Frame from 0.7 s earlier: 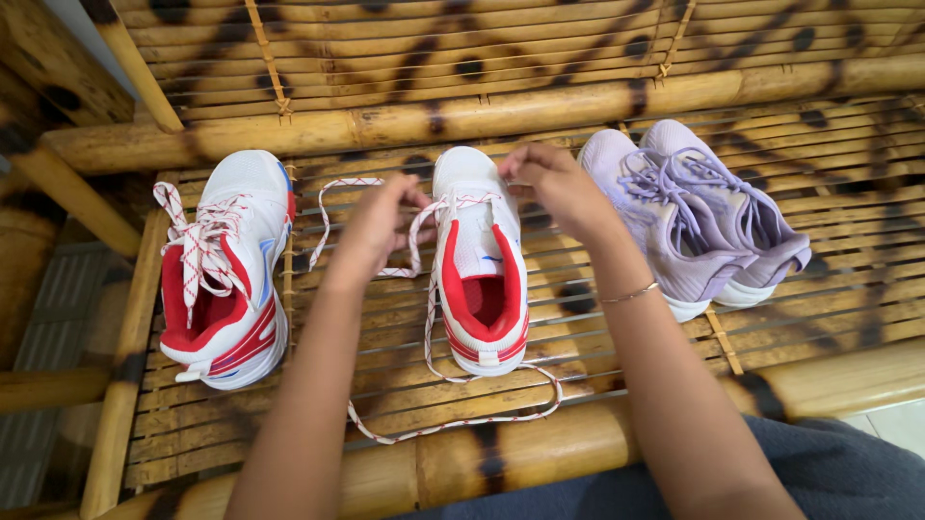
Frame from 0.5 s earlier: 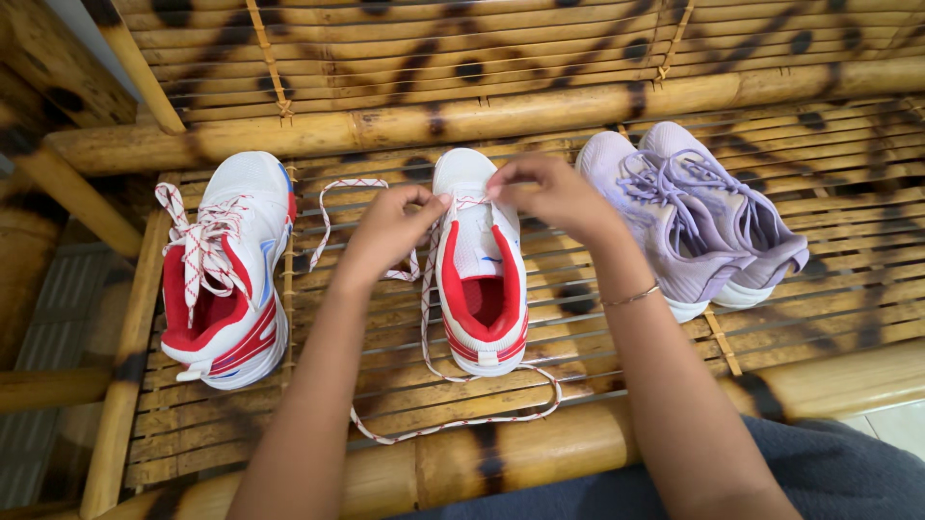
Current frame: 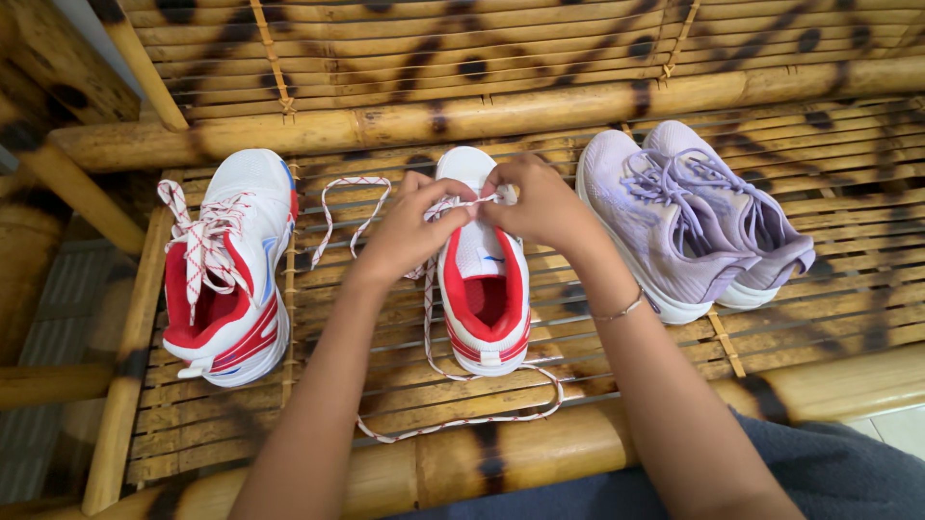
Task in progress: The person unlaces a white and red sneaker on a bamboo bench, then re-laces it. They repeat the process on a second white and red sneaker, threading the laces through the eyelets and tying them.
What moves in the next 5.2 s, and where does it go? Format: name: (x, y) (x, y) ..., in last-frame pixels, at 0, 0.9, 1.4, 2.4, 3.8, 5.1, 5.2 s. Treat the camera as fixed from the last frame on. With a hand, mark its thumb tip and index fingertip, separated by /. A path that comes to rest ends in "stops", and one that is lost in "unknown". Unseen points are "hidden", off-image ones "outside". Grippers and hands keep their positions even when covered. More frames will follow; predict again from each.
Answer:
white and red sneaker: (481, 264) (483, 264) (482, 263) (484, 265) (504, 257) (506, 274) (512, 274)
white shoelace with red flecks: (431, 260) (429, 262) (429, 263) (411, 249) (464, 180) (371, 294) (371, 288)
left hand: (472, 214)/(468, 198) (441, 204)/(436, 205) (440, 206)/(434, 215) (399, 175)/(403, 200) outside (487, 204)/(480, 204) (503, 206)/(487, 203)
right hand: (487, 208)/(489, 192) (487, 191)/(492, 195) (482, 219)/(488, 183) (495, 221)/(489, 188) (553, 81)/(545, 102) (524, 215)/(514, 213) (528, 215)/(510, 208)

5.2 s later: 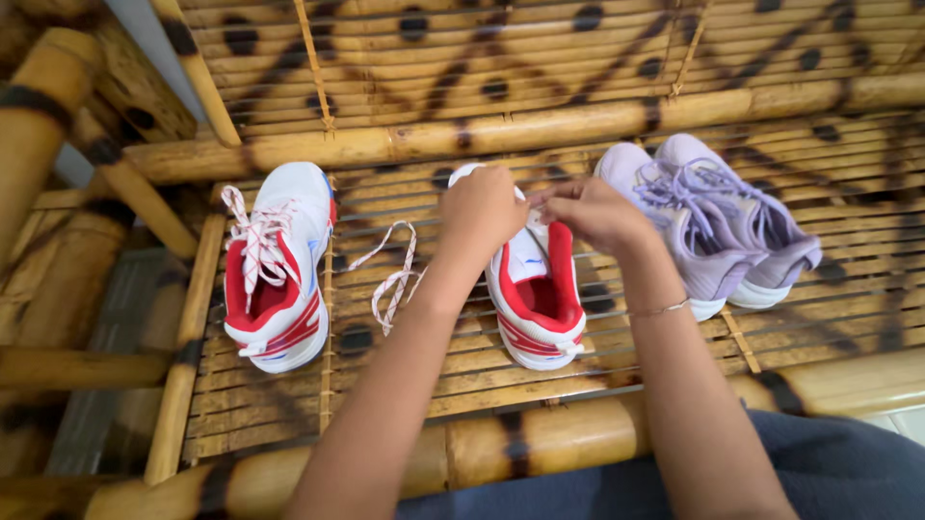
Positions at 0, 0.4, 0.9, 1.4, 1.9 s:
white and red sneaker: (528, 269) (521, 269) (514, 269) (512, 269) (507, 267)
white shoelace with red flecks: (402, 277) (401, 275) (406, 274) (409, 276) (525, 204)
left hand: (520, 202)/(505, 201) (503, 207)/(498, 206) (515, 213)/(506, 215) (521, 189)/(510, 191) (511, 209)/(533, 203)
right hand: (542, 211)/(526, 206) (547, 211)/(528, 203) (547, 208)/(530, 204) (536, 211)/(531, 211) (721, 136)/(721, 136)

